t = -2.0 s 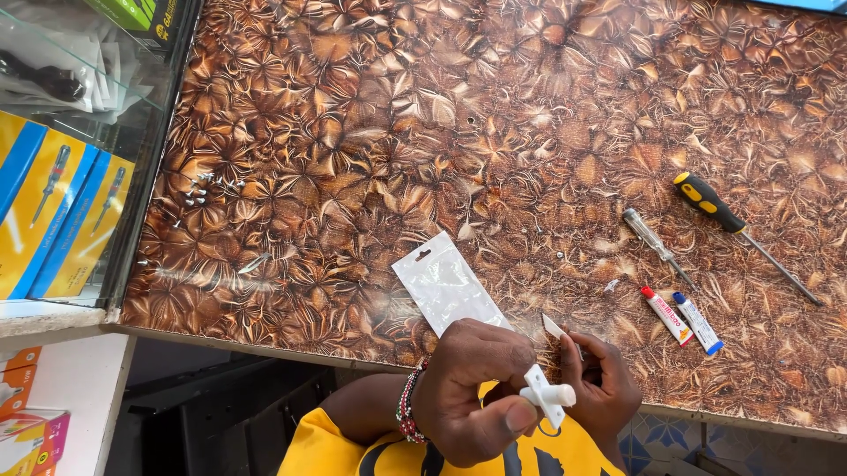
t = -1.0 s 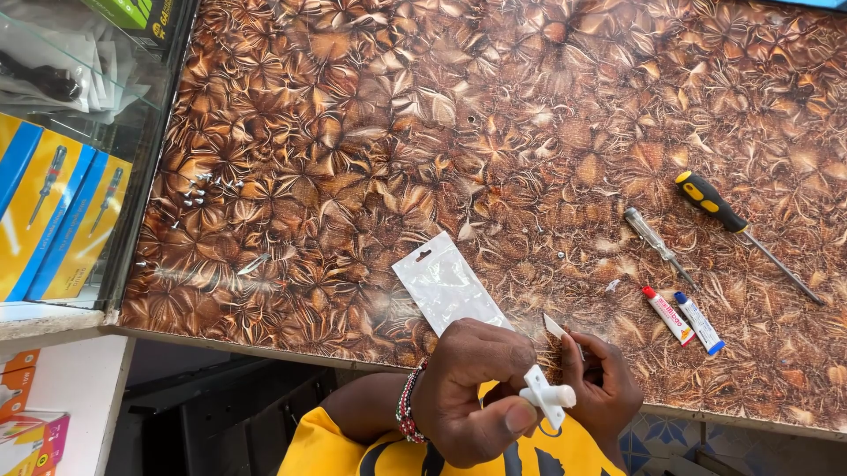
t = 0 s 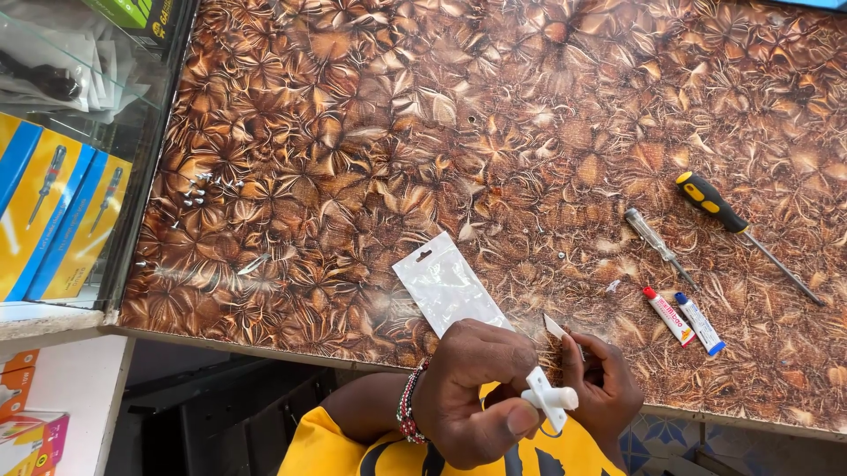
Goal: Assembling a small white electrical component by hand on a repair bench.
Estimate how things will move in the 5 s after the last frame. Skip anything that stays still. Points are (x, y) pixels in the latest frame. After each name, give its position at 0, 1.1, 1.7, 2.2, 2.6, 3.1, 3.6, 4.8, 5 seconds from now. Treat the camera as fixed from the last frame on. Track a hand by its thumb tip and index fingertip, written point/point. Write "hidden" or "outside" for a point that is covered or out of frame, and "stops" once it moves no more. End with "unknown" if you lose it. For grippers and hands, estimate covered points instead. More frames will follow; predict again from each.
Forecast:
small white push-button switch: (548, 398) (552, 410) (551, 401) (549, 402) (550, 406) (551, 414) (559, 432) (559, 444) (559, 441)
left hand: (534, 404)/(527, 409) (537, 417)/(520, 419) (536, 406)/(521, 411) (534, 408)/(514, 412) (534, 411)/(511, 413) (535, 422)/(510, 421) (539, 441)/(517, 433) (534, 452)/(519, 439) (535, 451)/(514, 434)

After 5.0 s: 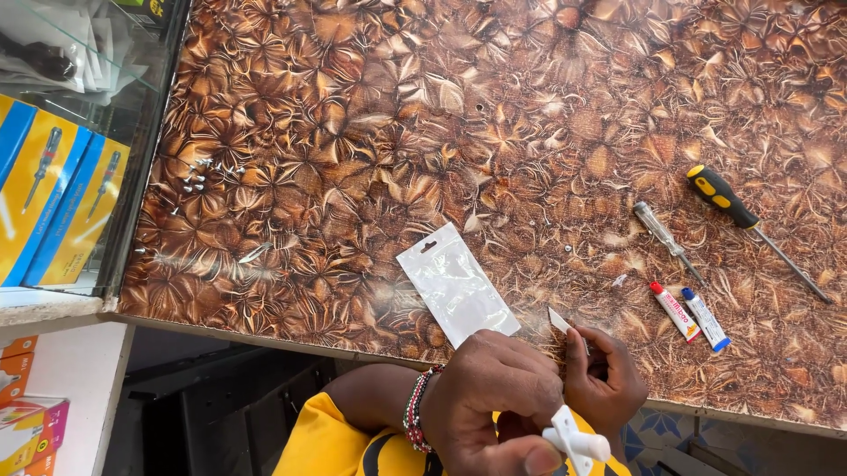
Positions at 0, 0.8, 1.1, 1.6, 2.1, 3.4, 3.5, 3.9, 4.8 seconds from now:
small white push-button switch: (573, 442) (571, 452) (568, 458) (559, 464) (556, 455) outside outside (572, 465) (553, 400)
small pointed cutter blade: (559, 320) (557, 323) (557, 323) (558, 322) (557, 321) (565, 340) (566, 340) (566, 333) (562, 318)
left hand: (551, 453)/(524, 432) (548, 457)/(526, 441) (543, 466)/(531, 445) (543, 473)/(534, 455) (535, 459)/(533, 454) outside outside (534, 463)/(542, 464) (522, 390)/(511, 400)

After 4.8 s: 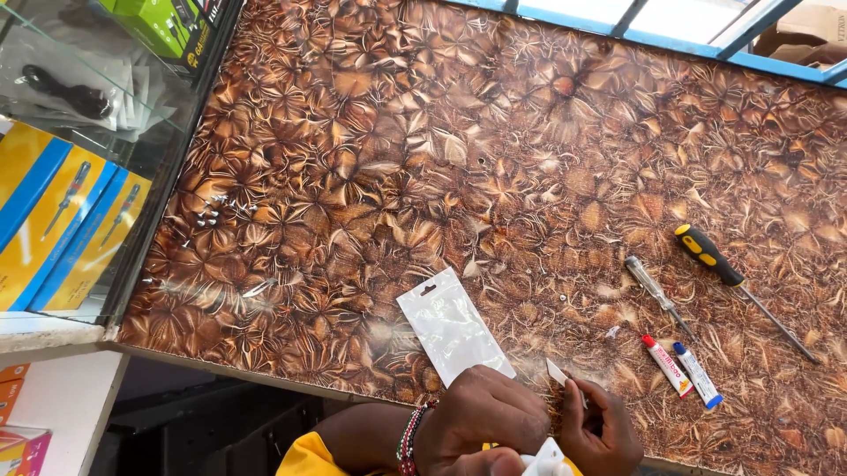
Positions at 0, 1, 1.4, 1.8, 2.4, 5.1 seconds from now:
small white push-button switch: (548, 461) (426, 327) (442, 311) (467, 311) (548, 358) (479, 301)
small pointed cutter blade: (557, 373) (555, 360) (488, 340) (505, 346) stops
left hand: (519, 451)/(507, 459) (419, 336)/(442, 347) (433, 321)/(452, 350) (454, 325)/(481, 341) (532, 372)/(545, 380) (452, 292)/(448, 278)
right hand: (571, 381)/(576, 382) (565, 373)/(571, 365) (509, 347)/(504, 335) (530, 345)/(532, 332) (545, 383)/(546, 340) (540, 328)/(521, 308)

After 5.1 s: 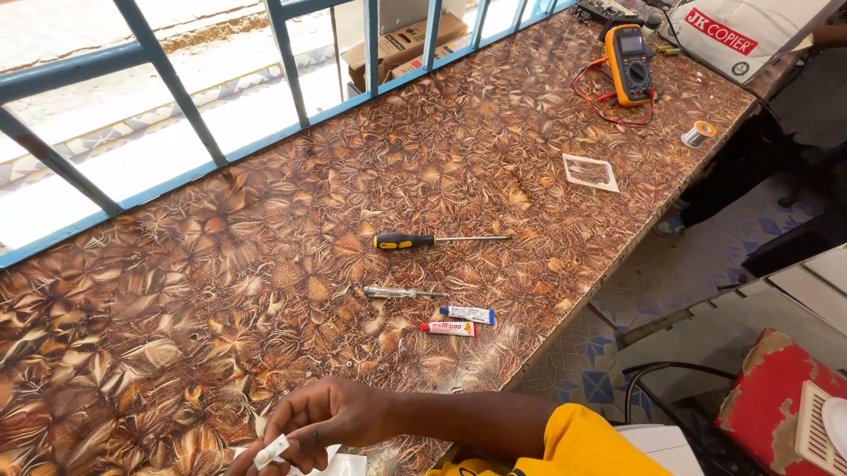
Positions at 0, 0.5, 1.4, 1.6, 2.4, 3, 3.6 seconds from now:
small white push-button switch: (271, 452) (272, 454) (277, 455) (275, 455) (289, 444) outside outside
left hand: (269, 455)/(256, 448) (272, 450)/(263, 438) (273, 469)/(267, 444) (273, 469)/(268, 440) outside/(280, 445) outside/(299, 456) outside/(282, 457)
right hand: (293, 443)/(270, 443) (294, 445)/(264, 446) (293, 451)/(268, 448) (294, 453)/(274, 448) (299, 444)/(297, 450) outside outside

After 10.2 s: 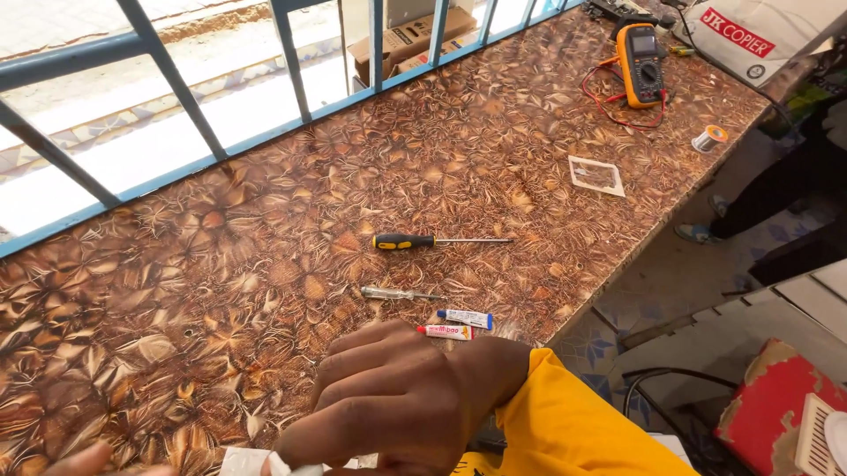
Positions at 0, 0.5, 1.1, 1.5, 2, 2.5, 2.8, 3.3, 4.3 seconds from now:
small white push-button switch: (294, 468) outside outside outside outside outside outside outside outside
right hand: outside/(285, 454) outside/(268, 470) outside outside outside outside outside/(314, 470) outside/(306, 475) (349, 446)/(298, 401)

